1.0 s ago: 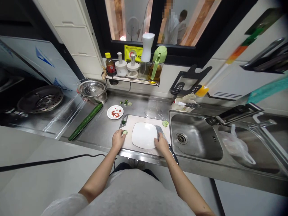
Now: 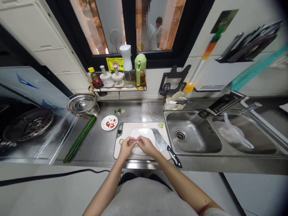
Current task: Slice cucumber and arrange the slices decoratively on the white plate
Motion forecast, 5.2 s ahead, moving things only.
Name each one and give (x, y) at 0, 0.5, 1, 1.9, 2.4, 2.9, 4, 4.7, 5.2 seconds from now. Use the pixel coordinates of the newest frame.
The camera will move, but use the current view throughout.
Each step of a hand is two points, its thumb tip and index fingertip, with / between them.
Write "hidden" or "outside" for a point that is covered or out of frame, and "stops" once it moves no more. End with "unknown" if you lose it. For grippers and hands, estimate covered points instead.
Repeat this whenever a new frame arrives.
thin cucumber slice: (136, 142) (138, 139) (138, 139) (141, 131) stops
left hand: (137, 141)/(135, 140) (137, 137)/(136, 136) (139, 137)/(136, 134) (139, 131)/(140, 128) (141, 131)/(142, 130) (140, 131)/(141, 130) (131, 132)/(132, 130) (121, 142)/(121, 141) (120, 143)/(120, 142)
right hand: (137, 141)/(137, 142) (139, 139)/(138, 141) (141, 138)/(140, 141) (144, 131)/(143, 132) (144, 132)/(144, 131) (144, 132)/(144, 132) (151, 132)/(150, 131) (156, 140)/(154, 140) (154, 142)/(152, 142)

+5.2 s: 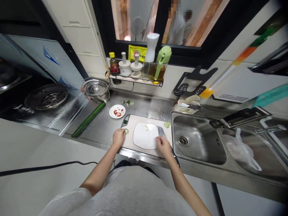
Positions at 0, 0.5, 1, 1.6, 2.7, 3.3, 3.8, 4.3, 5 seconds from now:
thin cucumber slice: (126, 131) (126, 131) (134, 131) (143, 130) (144, 129) (144, 133) (145, 134) (147, 128) (146, 127)
left hand: (124, 132)/(125, 131) (124, 131)/(125, 130) (133, 130)/(131, 129) (140, 126)/(140, 128) (144, 129)/(142, 123) (144, 130)/(141, 124) (145, 134)/(143, 131) (145, 129)/(144, 128) (144, 127)/(145, 126)
right hand: (158, 139)/(156, 139) (156, 139)/(155, 140) (147, 133)/(146, 132) (145, 129)/(144, 130) (146, 130)/(145, 132) (145, 132)/(145, 133) (146, 134)/(147, 135) (148, 128)/(149, 128) (149, 127)/(149, 127)

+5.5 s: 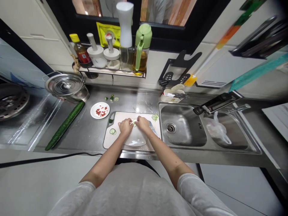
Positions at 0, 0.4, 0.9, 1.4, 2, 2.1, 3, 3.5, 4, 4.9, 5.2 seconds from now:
thin cucumber slice: hidden hidden hidden hidden (113, 131) (113, 131) (113, 131) (113, 131) (122, 136) (134, 139) (135, 139)
left hand: (132, 123)/(132, 122) (133, 122)/(132, 123) (132, 121)/(132, 122) (110, 125)/(110, 124) (112, 132)/(110, 129) (111, 132)/(110, 129) (111, 132)/(112, 131) (111, 132)/(112, 130) (121, 135)/(122, 133) (135, 139)/(133, 133) (136, 137)/(134, 132)
right hand: (136, 122)/(137, 121) (138, 121)/(140, 121) (139, 122)/(141, 121) (150, 127)/(151, 130) (150, 134)/(150, 136) (150, 135)/(150, 137) (147, 136)/(148, 138) (141, 135)/(141, 137) (124, 134)/(124, 134) (136, 138)/(136, 139) (137, 137)/(137, 139)

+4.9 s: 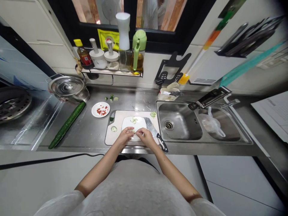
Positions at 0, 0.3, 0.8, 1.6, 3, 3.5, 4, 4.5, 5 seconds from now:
thin cucumber slice: (135, 133) (136, 133) (140, 130) (142, 125) stops
left hand: (135, 133)/(134, 128) (136, 131)/(135, 127) (140, 131)/(138, 128) (140, 126)/(143, 123) (142, 126)/(141, 125) (142, 126)/(142, 124) (141, 126)/(141, 124) (114, 131)/(114, 129) (112, 129)/(112, 127)
right hand: (137, 133)/(136, 134) (137, 132)/(138, 134) (142, 130)/(142, 130) (144, 127)/(143, 127) (144, 129)/(143, 129) (144, 129)/(143, 129) (145, 128)/(144, 126) (159, 129)/(158, 128) (153, 126)/(152, 126)

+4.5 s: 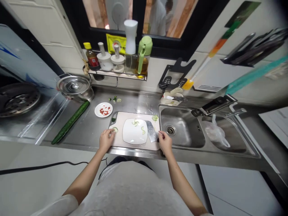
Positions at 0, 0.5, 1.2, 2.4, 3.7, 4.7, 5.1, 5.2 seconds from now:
thin cucumber slice: hidden (115, 129) (114, 129) (133, 127) (142, 129) stops
left hand: (114, 132)/(114, 130) (113, 130)/(112, 128) (114, 130)/(114, 129) (131, 127)/(130, 126) (140, 129)/(138, 126) (141, 130)/(141, 129) stops
right hand: (160, 133)/(158, 132) (154, 130)/(153, 130) (152, 132)/(151, 131) (133, 126)/(134, 127) (142, 127)/(144, 129) (144, 129)/(145, 129) stops

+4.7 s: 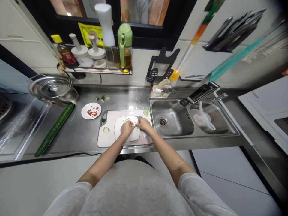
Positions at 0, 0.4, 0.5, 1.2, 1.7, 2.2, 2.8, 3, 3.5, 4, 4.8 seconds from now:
thin cucumber slice: hidden hidden hidden hidden hidden hidden (106, 129) (106, 129) (106, 129) (122, 129) (123, 129)
left hand: (134, 127)/(133, 125) (134, 126)/(134, 125) (134, 126)/(134, 125) (134, 125)/(134, 126) (134, 125)/(133, 126) (125, 124)/(125, 123) (103, 130)/(103, 129) (105, 130)/(104, 129) (108, 128)/(107, 127) (121, 128)/(120, 127) (121, 127)/(122, 125)
right hand: (137, 125)/(138, 124) (137, 125)/(138, 124) (137, 125)/(138, 124) (138, 125)/(140, 125) (139, 125)/(141, 126) (145, 123)/(146, 126) (146, 128)/(147, 129) (144, 128)/(145, 130) (141, 128)/(141, 130) (123, 127)/(123, 128) (125, 128)/(125, 130)

